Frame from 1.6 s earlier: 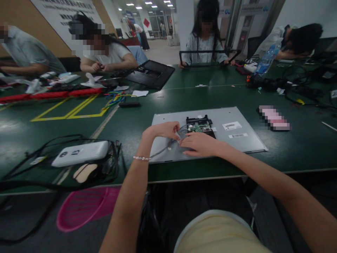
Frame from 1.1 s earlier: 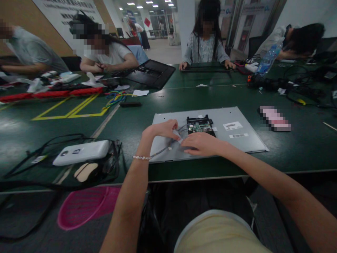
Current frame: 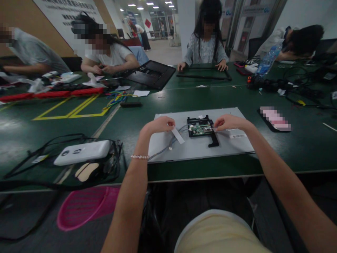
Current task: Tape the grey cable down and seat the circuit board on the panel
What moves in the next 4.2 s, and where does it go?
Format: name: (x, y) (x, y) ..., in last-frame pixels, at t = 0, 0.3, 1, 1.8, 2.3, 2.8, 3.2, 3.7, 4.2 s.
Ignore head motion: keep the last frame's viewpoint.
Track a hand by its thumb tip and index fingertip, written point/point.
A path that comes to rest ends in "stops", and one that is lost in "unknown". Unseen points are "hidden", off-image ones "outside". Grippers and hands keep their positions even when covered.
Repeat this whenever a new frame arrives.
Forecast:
long white tape strip: (177, 135) (177, 134) (164, 127) (160, 126) stops
short white tape piece: (215, 129) (215, 129) (233, 120) hidden hidden (230, 121) stops
short white tape piece: (201, 117) (201, 117) (201, 117) (201, 117) (201, 117) (201, 117) (201, 117) (197, 116) (206, 107)
left hand: (171, 129)/(174, 130) (172, 128)/(173, 130) (159, 123)/(160, 121) (168, 117)/(161, 112) (179, 121)/(169, 114) (184, 112)/(182, 111) (182, 113)/(181, 111) (183, 113)/(182, 110) (189, 113)/(186, 107)
right hand: (216, 131)/(215, 130) (217, 130)/(216, 130) (235, 117)/(236, 115) (224, 116)/(225, 109) (216, 119)/(219, 112) (203, 106)/(200, 107) (201, 106)/(198, 106) (195, 117)/(194, 115) (206, 105)/(203, 107)

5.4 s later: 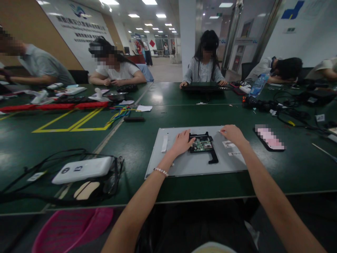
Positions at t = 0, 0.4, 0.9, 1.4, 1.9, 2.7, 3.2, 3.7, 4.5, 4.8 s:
short white tape piece: (231, 139) (231, 139) (231, 139) (231, 139) (231, 139) (231, 139) (228, 139) (227, 141) (215, 144) (215, 145)
short white tape piece: (220, 131) (219, 131) (204, 129) (193, 133) stops
left hand: (194, 138)/(190, 130) (198, 143)/(193, 129) (197, 151)/(193, 130) (198, 151)/(193, 131) (198, 151)/(193, 131) (210, 155)/(214, 141) (208, 153)/(214, 143) (208, 153)/(213, 143) (210, 153)/(216, 146) (211, 153)/(215, 146)
right hand: (221, 132)/(221, 133) (220, 133)/(221, 132) (206, 129)/(204, 130) (198, 135)/(196, 135) (198, 135)/(195, 136) (231, 142)/(229, 137) (234, 139)/(230, 137) (231, 140)/(229, 140) (215, 145)/(215, 145) (216, 145)/(215, 145)

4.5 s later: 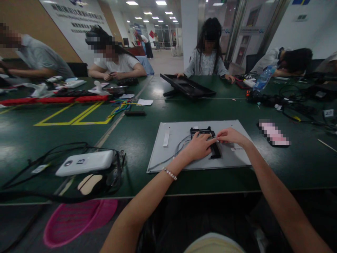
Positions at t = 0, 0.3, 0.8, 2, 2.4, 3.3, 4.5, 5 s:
long white tape strip: (166, 138) (166, 138) (166, 138) (169, 140) (179, 138) (182, 147) stops
left hand: (212, 148)/(217, 141) (212, 147)/(217, 141) (212, 148)/(217, 141) (168, 135)/(168, 136) (175, 133)/(175, 131) (184, 141)/(183, 142) (180, 147)/(176, 143) (176, 145)/(176, 143)
right hand: (217, 140)/(217, 140) (218, 140)/(217, 140) (217, 141)/(215, 141) (204, 136)/(199, 135) (200, 138)/(194, 135) (190, 158)/(183, 153) (190, 158)/(186, 156) (191, 158)/(187, 157)

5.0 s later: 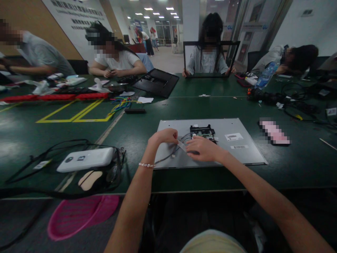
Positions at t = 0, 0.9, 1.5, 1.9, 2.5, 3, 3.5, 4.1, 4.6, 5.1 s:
long white tape strip: (182, 146) (183, 146) (181, 143) (170, 136) stops
short white tape piece: (216, 139) (216, 138) (217, 135) (234, 132) (232, 134) stops
short white tape piece: (195, 126) (195, 126) (195, 126) (195, 126) (195, 126) (195, 126) hidden hidden (215, 122) (213, 123)
left hand: (176, 143)/(175, 141) (179, 142)/(179, 139) (175, 138)/(178, 138) (164, 132)/(167, 132) (188, 131)/(185, 122) (200, 143)/(195, 124) stops
right hand: (190, 156)/(186, 155) (219, 138)/(217, 136) (222, 135)/(221, 134) (238, 131)/(237, 131) (231, 127)/(230, 126) (210, 128)/(206, 127) (198, 132)/(193, 130) (216, 121)/(211, 118) (219, 122)/(214, 121) (215, 123)/(215, 122)

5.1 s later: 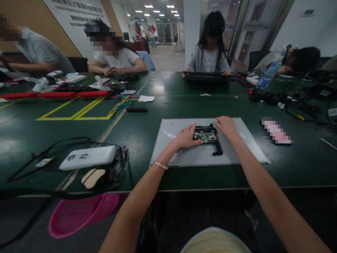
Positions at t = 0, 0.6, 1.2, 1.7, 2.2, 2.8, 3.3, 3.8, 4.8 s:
short white tape piece: (242, 134) (242, 134) (242, 134) (242, 134) (238, 130) (237, 130) (223, 134) (221, 137) (220, 137)
short white tape piece: (215, 122) (210, 120) (198, 125) stops
left hand: (203, 142)/(197, 123) (203, 142)/(197, 123) (202, 142)/(198, 124) (202, 142)/(197, 124) (203, 143)/(199, 124) (211, 147)/(212, 129) (216, 143)/(217, 135) (218, 145)/(219, 140) (170, 125)/(166, 123)
right hand: (217, 122)/(217, 121) (212, 119)/(209, 118) (201, 125)/(199, 125) (200, 127)/(198, 126) (238, 130)/(239, 126) (240, 132)/(238, 130) (224, 135)/(221, 135) (220, 138)/(218, 137) (219, 129)/(218, 130)

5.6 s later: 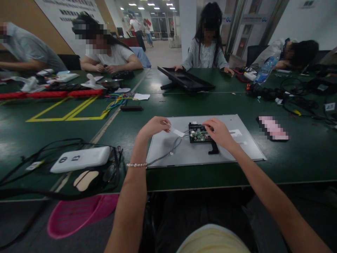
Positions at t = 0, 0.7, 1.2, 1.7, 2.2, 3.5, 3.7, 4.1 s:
long white tape strip: (177, 131) (175, 138) (178, 142) (179, 143) (181, 144) (171, 134) (169, 134) (169, 136)
short white tape piece: (215, 136) (215, 136) (215, 136) (215, 136) (215, 136) (228, 129) stops
left hand: (170, 127)/(171, 127) (174, 130)/(175, 128) (179, 143)/(178, 138) (179, 142)/(178, 138) (181, 143)/(178, 137) (162, 128)/(165, 127) (161, 128)/(164, 128) (169, 126)/(168, 120)
right hand: (207, 127)/(201, 126) (186, 155)/(179, 148) (186, 158)/(180, 152) (186, 158)/(182, 153) (191, 147)/(185, 143) (232, 128)/(229, 127) (233, 129)/(231, 126) (229, 127)/(227, 124)

